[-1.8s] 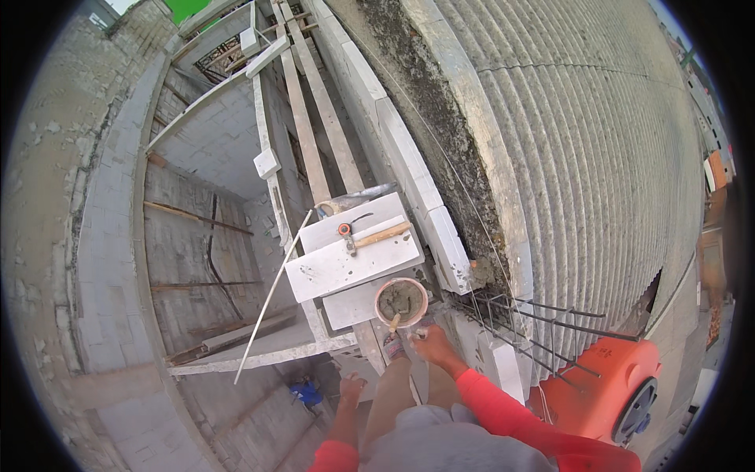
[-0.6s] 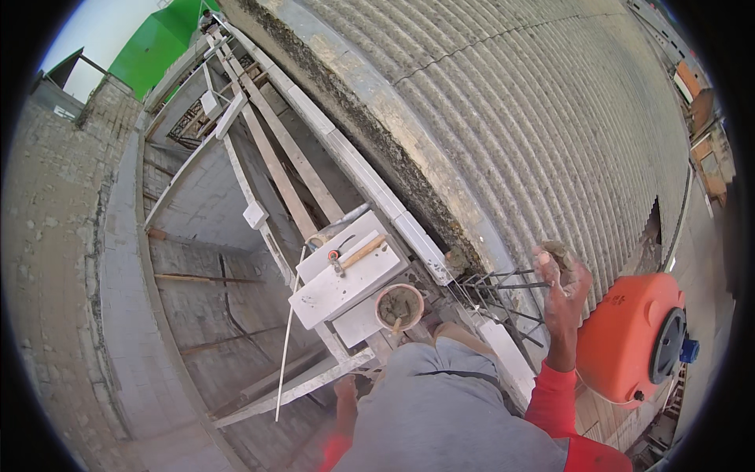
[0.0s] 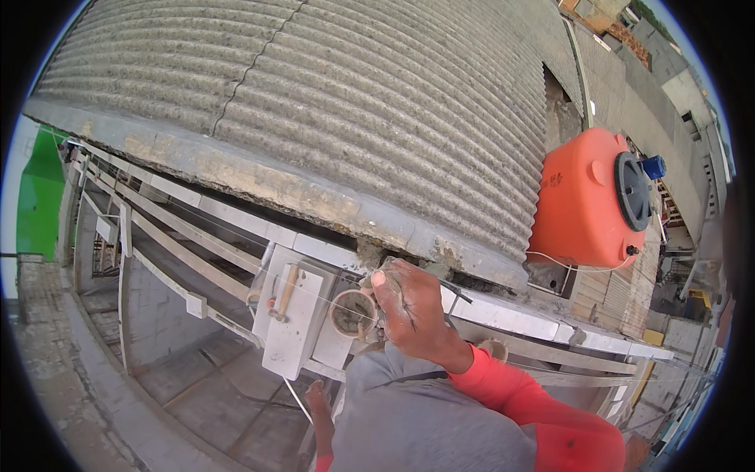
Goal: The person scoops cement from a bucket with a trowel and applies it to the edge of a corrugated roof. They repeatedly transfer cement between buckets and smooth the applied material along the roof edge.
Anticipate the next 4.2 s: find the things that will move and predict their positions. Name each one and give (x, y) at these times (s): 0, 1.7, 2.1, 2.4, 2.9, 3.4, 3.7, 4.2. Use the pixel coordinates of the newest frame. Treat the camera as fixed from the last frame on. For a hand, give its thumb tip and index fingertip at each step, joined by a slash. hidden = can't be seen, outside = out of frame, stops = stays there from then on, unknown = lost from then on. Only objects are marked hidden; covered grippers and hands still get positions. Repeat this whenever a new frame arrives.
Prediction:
wooden-handled trowel: (359, 325) (359, 325) (359, 325) (359, 325) (359, 325) (366, 312) (357, 309) (351, 304)
small grey lump of mortar: (390, 267) (336, 369) (320, 351) (337, 317) hidden hidden hidden hidden
left hand: (323, 384)/(322, 381) (153, 335)/(140, 298) (436, 427)/(435, 426) (463, 424)/(463, 423) (479, 405)/(481, 404) (424, 382)/(424, 388) (415, 379)/(413, 385) (415, 382)/(413, 387)
right hand: (379, 279)/(375, 289) (338, 378)/(337, 374) (316, 362)/(329, 359) (334, 323)/(344, 320) (375, 330)/(380, 324) (375, 321)/(379, 315) (379, 315)/(374, 306) (367, 311)/(363, 302)

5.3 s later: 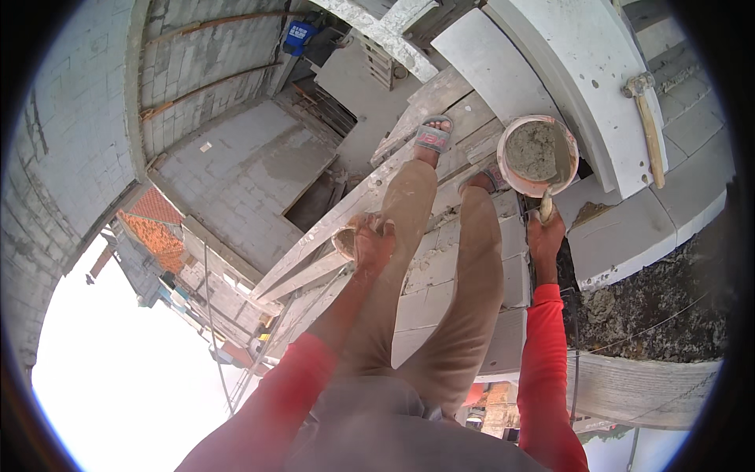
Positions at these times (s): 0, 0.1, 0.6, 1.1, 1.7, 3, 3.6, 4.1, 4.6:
wooden-handled trowel: (556, 181) (555, 199) (605, 208) (645, 227) (639, 225) (581, 281) (575, 303) (542, 295) (614, 263)
orange bucket of smooth brownish mortar: (347, 241) (347, 241) (347, 241) (358, 237) (376, 216) (325, 208) (579, 72) (603, 33) (609, 32)
left hand: (384, 222)/(375, 215) (365, 227)/(363, 223) (362, 258)/(363, 259) (366, 247)/(361, 230) (404, 218)/(400, 208) (313, 215)/(319, 216) outside/(510, 5) outside (373, 130)/(357, 106)
right hand: (534, 212)/(542, 211) (534, 230)/(540, 230) (581, 226)/(584, 237) (611, 242)/(615, 249) (603, 246)/(606, 255) (535, 287)/(529, 297) (533, 316)/(531, 316) (507, 303)/(507, 304) (592, 254)/(579, 252)

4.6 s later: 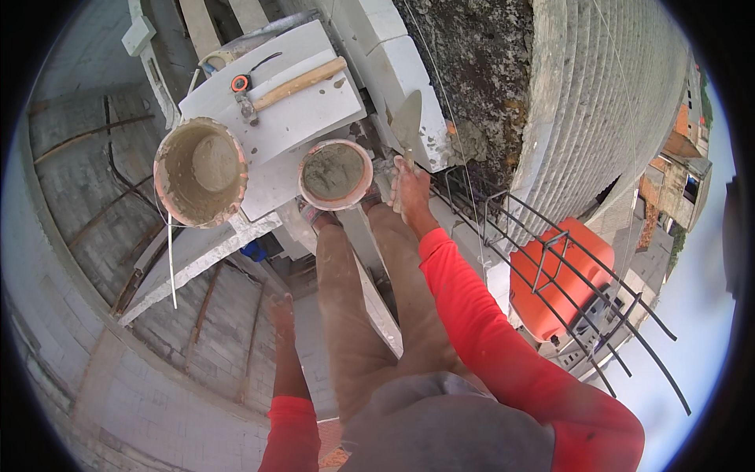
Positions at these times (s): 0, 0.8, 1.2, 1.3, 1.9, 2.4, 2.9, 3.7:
wooden-handled trowel: (407, 139) (440, 213) (440, 215) (425, 207) (243, 150) (250, 206) (301, 210) (332, 264)
orange bucket of smooth brownish mortar: (201, 172) (201, 172) (201, 172) (201, 172) (202, 178) (248, 220) (237, 234) (288, 270)
left hand: (285, 293)/(272, 292) (287, 269)/(282, 266) (233, 235)/(239, 234) (210, 227)/(223, 226) (184, 204)/(180, 201) (205, 215)/(218, 231) (201, 224)/(208, 250) (247, 269)/(244, 305)
right hand: (399, 162)/(396, 175) (447, 214)/(430, 225) (436, 224)/(426, 239) (428, 226)/(419, 240) (296, 174)/(296, 154) (302, 201)/(302, 201) (355, 232)/(368, 204) (353, 285)/(359, 265)

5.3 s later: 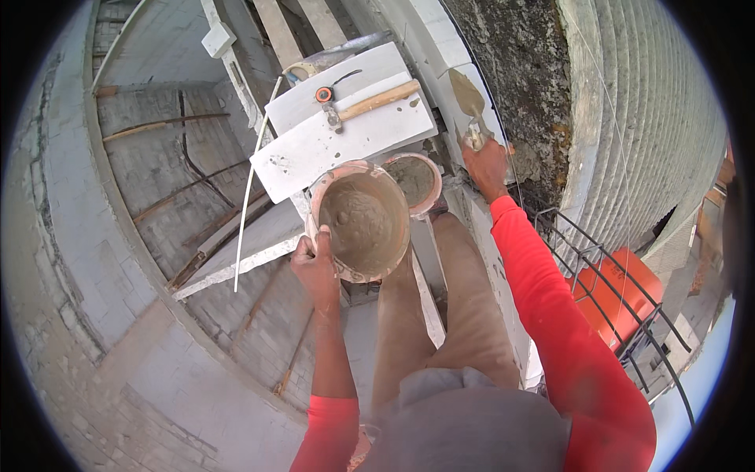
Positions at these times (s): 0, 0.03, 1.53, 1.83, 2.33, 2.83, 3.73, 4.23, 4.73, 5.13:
wooden-handled trowel: (471, 109) (466, 115) (468, 68) (410, 158) (384, 185) (436, 2) (475, 84) (396, 182) (413, 126) outside
orange bucket of smooth brownish mortar: (360, 221) (360, 217) (359, 212) (352, 188) (359, 159) (358, 199) (358, 205) (361, 151) (360, 155) (340, 212)
left hand: (322, 230)/(320, 259) (324, 223)/(321, 253) (327, 220)/(328, 245) (322, 196)/(321, 223) (329, 165)/(325, 197) (326, 224)/(331, 247) (328, 225)/(332, 248) (345, 150)/(340, 181) (332, 178)/(333, 206) (320, 252)/(328, 271)
right hand: (462, 146)/(475, 146) (457, 149)/(470, 149) (463, 97)/(477, 101) (430, 179)/(440, 170) (408, 200)/(416, 204) (427, 23)/(441, 34) (468, 115)/(480, 117) (415, 194)/(421, 179) (431, 141)/(436, 156) outside/(428, 3)

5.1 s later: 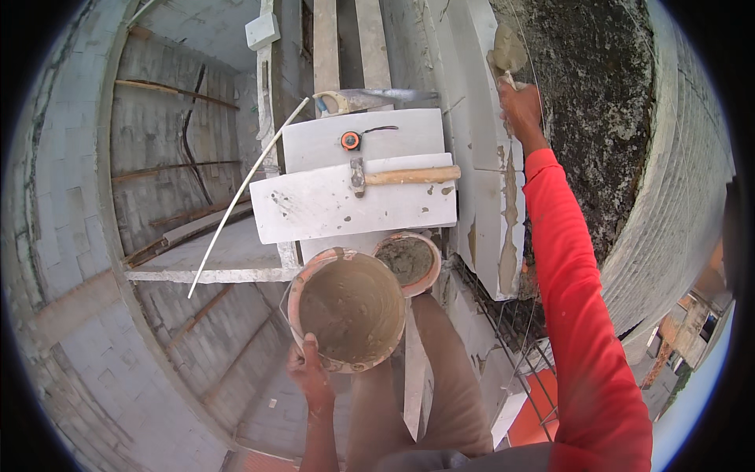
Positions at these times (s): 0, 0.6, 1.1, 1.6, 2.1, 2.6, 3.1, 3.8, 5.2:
wooden-handled trowel: (508, 61) (515, 74) (525, 148) (517, 246) (383, 316) (342, 262) stops
orange bucket of smooth brownish mortar: (347, 309) (320, 342) (334, 341) (331, 349) (326, 308) (334, 267) stops
wooden-handled hammer: (403, 176) (403, 176) (403, 176) (403, 176) (403, 176) (403, 176) (394, 170) (391, 144) (394, 143)
white lightweight concrete block: (354, 197) (354, 197) (354, 197) (354, 197) (354, 197) (354, 197) (354, 197) (322, 209) (353, 203)
left hand: (307, 336)/(312, 358) (289, 366)/(298, 372) (301, 358)/(307, 373) (300, 361)/(306, 363) (314, 332)/(315, 328) (344, 292)/(347, 291) (274, 248)/(266, 258) (279, 217)/(259, 231) (262, 220)/(259, 217)
right hand: (496, 77)/(503, 93) (507, 104)/(519, 104) (526, 191)/(529, 184) (503, 283)/(515, 275) (391, 350)/(397, 335) (363, 286)/(371, 274) (438, 179)/(434, 154) (426, 133)/(436, 118) (388, 215)/(380, 182)

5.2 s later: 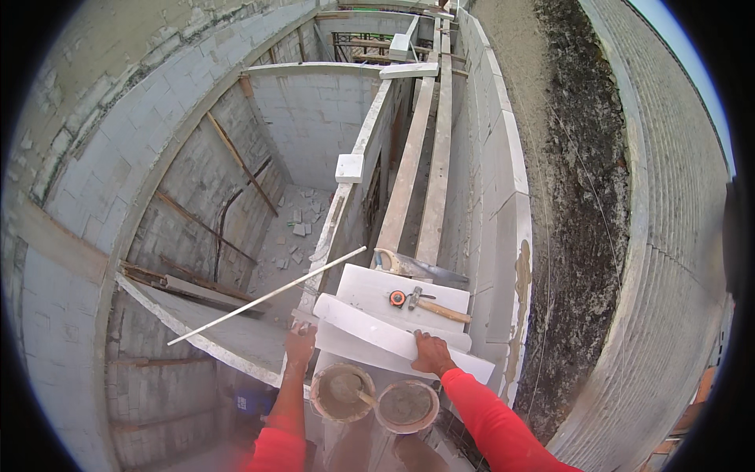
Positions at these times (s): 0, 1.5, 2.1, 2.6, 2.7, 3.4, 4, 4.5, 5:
white lightweight concrete block: (401, 343) (398, 343) (401, 342) (460, 357) (496, 361) (589, 344) (543, 363) (530, 365) (533, 365)
left hand: (314, 328)/(307, 324) (356, 426)/(352, 418) outside outside outside outside outside outside outside
right hand: (418, 361)/(418, 335) (437, 447)/(444, 448) (405, 357)/(411, 326) (478, 392)/(497, 357) (508, 382)/(525, 356) (595, 339)/(604, 335) (545, 361)/(560, 359) (531, 364)/(549, 359) (532, 361)/(550, 355)

